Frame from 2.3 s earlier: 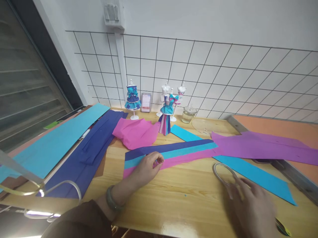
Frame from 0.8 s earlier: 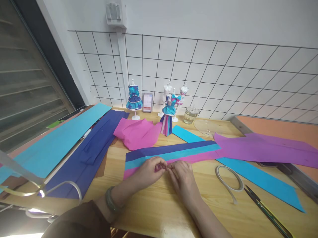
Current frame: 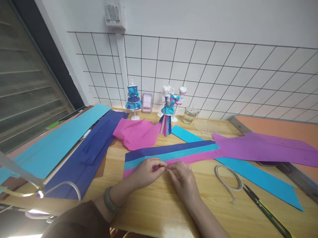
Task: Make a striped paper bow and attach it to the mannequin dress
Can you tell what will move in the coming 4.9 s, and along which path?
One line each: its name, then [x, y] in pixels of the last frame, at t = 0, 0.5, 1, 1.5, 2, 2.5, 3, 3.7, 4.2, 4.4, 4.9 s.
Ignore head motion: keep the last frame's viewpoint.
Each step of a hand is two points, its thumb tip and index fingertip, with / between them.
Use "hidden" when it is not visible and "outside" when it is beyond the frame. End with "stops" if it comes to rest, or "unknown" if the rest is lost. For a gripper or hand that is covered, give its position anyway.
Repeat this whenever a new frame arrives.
left hand: [165, 168]/[170, 168] [165, 165]/[167, 168] [166, 166]/[169, 174] [166, 166]/[167, 176] [167, 166]/[170, 169] [164, 162]/[166, 166] [160, 155]/[159, 158] [163, 162]/[164, 166] [158, 160]/[158, 165] [157, 161]/[158, 165] [149, 151]/[150, 148]
right hand: [169, 169]/[168, 170] [170, 168]/[168, 162] [171, 169]/[167, 165] [171, 169]/[167, 165] [175, 167]/[170, 165] [173, 168]/[171, 169] [174, 165]/[173, 168] [199, 139]/[196, 139] [198, 135]/[192, 130] [196, 136]/[192, 134] [199, 137]/[195, 134]

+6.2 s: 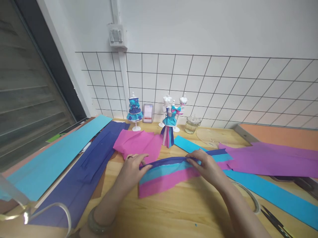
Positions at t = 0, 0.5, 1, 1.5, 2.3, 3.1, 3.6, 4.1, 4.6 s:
navy, blue and pink striped paper strip: [181, 168] [179, 167] [177, 160] [174, 155] [202, 156] [201, 159] [197, 155] [196, 154] [197, 180]
left hand: [150, 165]/[150, 157] [143, 155]/[144, 150] [140, 152]/[140, 151] [133, 150]/[134, 147] [151, 158]/[152, 156] [150, 158]/[149, 156] [146, 154]/[146, 153] [146, 154]/[146, 153] [153, 159]/[153, 162]
right hand: [188, 158]/[185, 160] [189, 158]/[185, 159] [174, 166]/[173, 177] [186, 154]/[185, 155] [255, 151]/[261, 153] [256, 153]/[253, 154] [257, 152]/[248, 147] [247, 151]/[244, 148] [257, 151]/[292, 155]

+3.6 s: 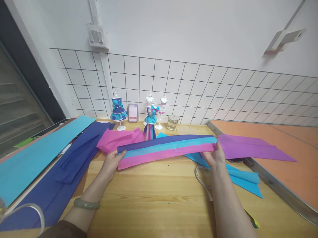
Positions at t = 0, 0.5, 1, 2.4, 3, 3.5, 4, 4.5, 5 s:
navy, blue and pink striped paper strip: [170, 147] [169, 146] [169, 167] [176, 168] [170, 167] [170, 167] [158, 171] [133, 172] [129, 172]
black and yellow thread snips: [252, 219] [252, 219] [252, 219] [252, 219] [252, 219] [238, 207] [216, 210] [188, 223] [210, 214]
left hand: [128, 151]/[129, 150] [128, 150]/[129, 150] [134, 154]/[135, 157] [132, 154]/[133, 155] [134, 158]/[133, 154] [132, 157]/[132, 157] [121, 152]/[119, 146] [85, 152]/[82, 143] [93, 152]/[85, 144]
right hand: [218, 142]/[212, 139] [212, 142]/[209, 140] [216, 141]/[237, 142] [159, 156]/[155, 149] [193, 176]/[190, 168] [249, 226]/[239, 212] [210, 206]/[203, 201] [177, 191]/[173, 184] [198, 201]/[196, 190]

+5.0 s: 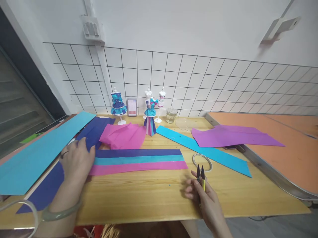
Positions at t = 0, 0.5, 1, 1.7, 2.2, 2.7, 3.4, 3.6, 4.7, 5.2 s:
black and yellow thread snips: [202, 182] [196, 180] [193, 179] [186, 188] [188, 188] [188, 187] [187, 186] stops
left hand: [98, 143]/[89, 137] [170, 154]/[167, 149] [171, 149]/[166, 149] [171, 148]/[168, 150] [173, 149]/[168, 151] [175, 151]/[169, 153] [174, 152]/[170, 154] [174, 152]/[169, 154] stops
right hand: [194, 180]/[192, 173] [191, 182]/[188, 174] [189, 181]/[186, 175] [188, 185]/[180, 184] [189, 182]/[181, 181] [188, 180]/[180, 179] [188, 178]/[179, 180] stops

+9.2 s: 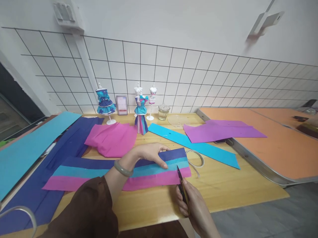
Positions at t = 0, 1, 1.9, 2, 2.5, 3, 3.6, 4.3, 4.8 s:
black and yellow thread snips: [182, 185] [181, 182] [180, 182] [180, 182] [180, 182] [179, 180] [179, 179] [179, 177] [179, 176]
left hand: [167, 169]/[172, 154] [168, 170]/[171, 163] [171, 166]/[174, 159] [173, 166]/[175, 159] [173, 168]/[177, 160] [173, 168]/[177, 159] [175, 171]/[179, 163] [174, 170]/[179, 157] unknown
right hand: [182, 177]/[180, 197] [182, 178]/[184, 193] [180, 178]/[184, 193] [181, 178]/[184, 193] [181, 176]/[184, 191] [180, 175]/[182, 190] [179, 174]/[177, 182] [178, 175]/[178, 185] [178, 175]/[176, 182]

